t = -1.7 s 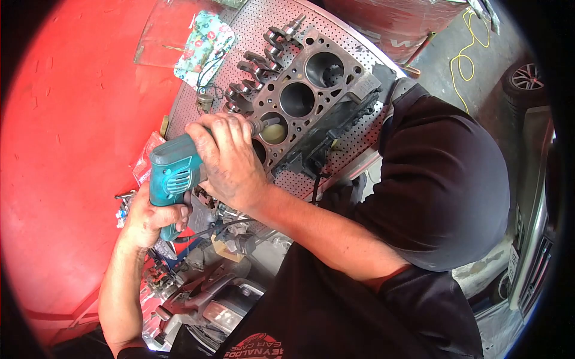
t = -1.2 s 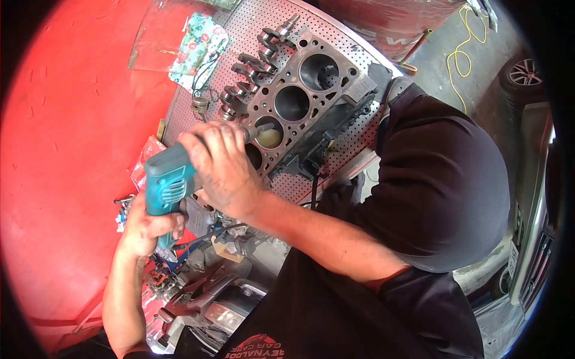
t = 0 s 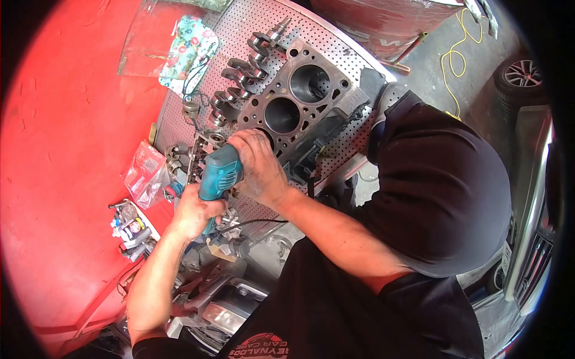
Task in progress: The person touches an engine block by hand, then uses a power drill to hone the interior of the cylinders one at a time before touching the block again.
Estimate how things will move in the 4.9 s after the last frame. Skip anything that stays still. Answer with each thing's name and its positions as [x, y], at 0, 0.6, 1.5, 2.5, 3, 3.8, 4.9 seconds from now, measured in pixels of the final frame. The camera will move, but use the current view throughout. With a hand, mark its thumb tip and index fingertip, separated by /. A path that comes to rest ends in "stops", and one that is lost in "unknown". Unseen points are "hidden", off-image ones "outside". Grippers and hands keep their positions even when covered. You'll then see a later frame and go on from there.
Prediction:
teal power drill with honing attachment: [224, 169] [235, 159] [168, 218] [192, 189] [225, 162] [198, 182] [167, 206]
left hand: [224, 207]/[225, 202] [235, 195]/[236, 192] [178, 258]/[181, 241] [199, 228]/[204, 217] [229, 198]/[232, 193] [204, 223]/[208, 210] [180, 247]/[180, 227]
right hand: [236, 178]/[230, 140] [243, 171]/[243, 130] [187, 207]/[167, 178] [212, 188]/[198, 151] [237, 171]/[233, 133] [217, 184]/[206, 149] [188, 198]/[169, 168]

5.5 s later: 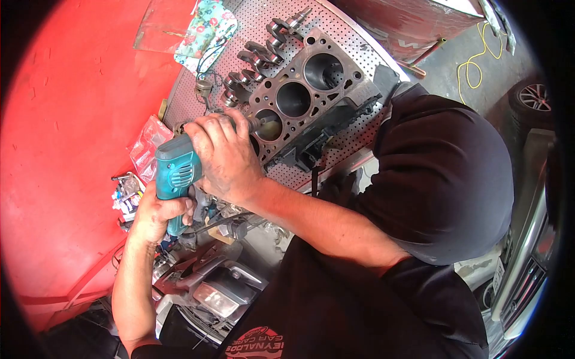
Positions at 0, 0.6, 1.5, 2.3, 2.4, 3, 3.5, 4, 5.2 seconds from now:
teal power drill with honing attachment: [181, 164] [179, 163] [198, 154] [238, 137] [238, 138] [195, 164] [155, 200] [177, 180] [183, 172]
left hand: [188, 206]/[192, 186] [186, 205]/[192, 186] [201, 195]/[208, 181] [239, 172]/[243, 162] [239, 172]/[244, 161] [200, 199]/[202, 188] [165, 239]/[166, 219] [186, 218]/[188, 203] [189, 210]/[192, 199]
right hand: [201, 174]/[188, 126] [202, 163]/[189, 124] [217, 163]/[206, 119] [249, 152]/[248, 109] [248, 152]/[248, 109] [212, 162]/[205, 129] [170, 187]/[159, 158] [195, 170]/[183, 142] [206, 171]/[191, 134]

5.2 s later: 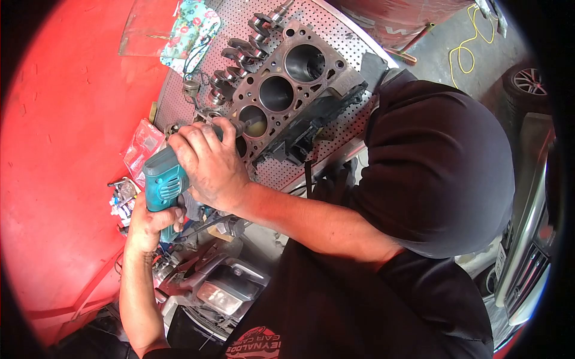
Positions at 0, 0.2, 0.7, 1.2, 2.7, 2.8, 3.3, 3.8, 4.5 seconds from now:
teal power drill with honing attachment: [169, 176] [165, 174] [173, 169] [199, 151] [158, 197] [150, 205] [164, 185] [173, 172] [204, 147]
left hand: [177, 213]/[180, 201] [176, 210]/[178, 199] [178, 208]/[182, 196] [202, 189]/[207, 179] [169, 234]/[171, 217] [165, 240]/[165, 220] [176, 223]/[178, 206] [182, 211]/[185, 199] [210, 183]/[214, 174]
right hand: [193, 172]/[173, 137] [191, 170]/[169, 134] [195, 170]/[177, 130] [215, 154]/[206, 119] [172, 185]/[159, 157] [162, 190]/[150, 161] [186, 177]/[165, 145] [193, 166]/[179, 134] [221, 151]/[212, 115]

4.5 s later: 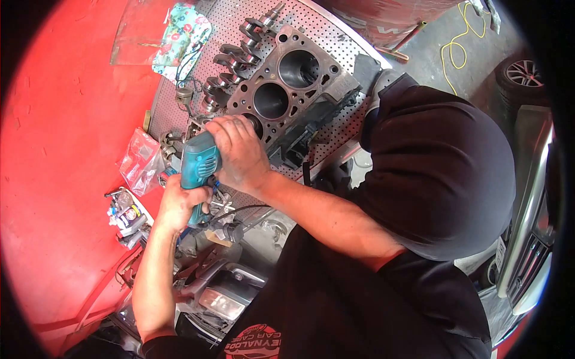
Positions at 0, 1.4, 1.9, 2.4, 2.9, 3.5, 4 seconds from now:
teal power drill with honing attachment: [201, 158] [156, 204] [154, 208] [169, 185] [191, 166] [218, 147] [219, 144]
left hand: [208, 194]/[212, 184] [170, 242]/[171, 228] [171, 244]/[171, 230] [181, 224]/[185, 209] [200, 203]/[204, 193] [224, 182]/[226, 172] [223, 180]/[226, 171]
right hand: [218, 161]/[208, 126] [178, 195]/[158, 166] [178, 200]/[153, 168] [190, 184]/[172, 146] [209, 169]/[196, 130] [231, 157]/[224, 118] [232, 156]/[226, 117]

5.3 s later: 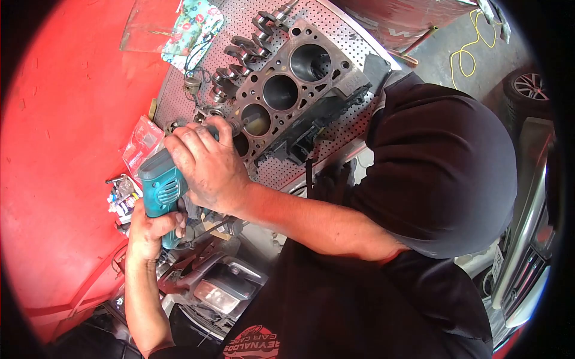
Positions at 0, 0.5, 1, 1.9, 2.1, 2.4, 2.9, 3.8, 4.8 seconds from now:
teal power drill with honing attachment: [165, 180] [181, 167] [199, 153] [226, 133] [224, 134] [188, 162] [146, 201] [185, 162] [228, 134]
left hand: [178, 218]/[180, 203] [189, 205]/[194, 193] [207, 189]/[212, 178] [229, 167]/[233, 160] [227, 170]/[231, 162] [191, 200]/[196, 188] [161, 238]/[161, 220] [192, 200]/[197, 188] [231, 169]/[234, 162]
right hand: [184, 171]/[170, 140] [202, 166]/[186, 129] [216, 155]/[206, 119] [236, 145]/[233, 103] [235, 145]/[232, 107] [206, 160]/[196, 125] [166, 187]/[147, 159] [205, 159]/[190, 123] [237, 147]/[236, 106]

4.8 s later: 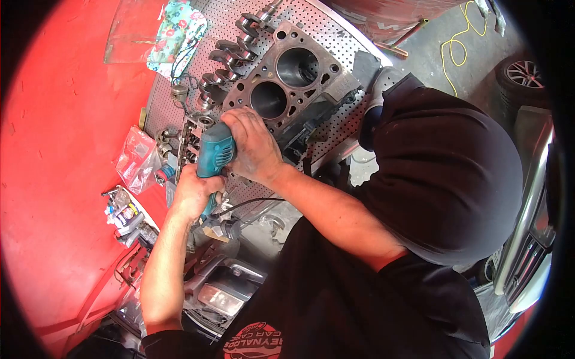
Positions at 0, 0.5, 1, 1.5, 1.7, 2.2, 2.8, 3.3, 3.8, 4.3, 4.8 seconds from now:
teal power drill with honing attachment: [217, 147] [192, 175] [145, 236] [163, 200] [167, 194] [176, 184] [211, 151] [216, 147] [170, 195] [150, 219] [164, 189]
left hand: [224, 182]/[227, 174] [201, 211]/[203, 201] [165, 269]/[163, 250] [179, 238]/[181, 223] [181, 232]/[184, 216] [188, 226]/[192, 211] [218, 189]/[220, 182] [224, 184]/[225, 176] [183, 230]/[185, 216] [168, 253]/[168, 235] [175, 226]/[180, 209]
right hand: [229, 158]/[223, 118] [207, 173]/[194, 142] [158, 221]/[136, 197] [184, 192]/[162, 164] [188, 188]/[167, 157] [196, 182]/[177, 146] [225, 158]/[216, 122] [229, 157]/[222, 117] [188, 186]/[173, 158] [168, 205]/[149, 182] [184, 186]/[165, 152]

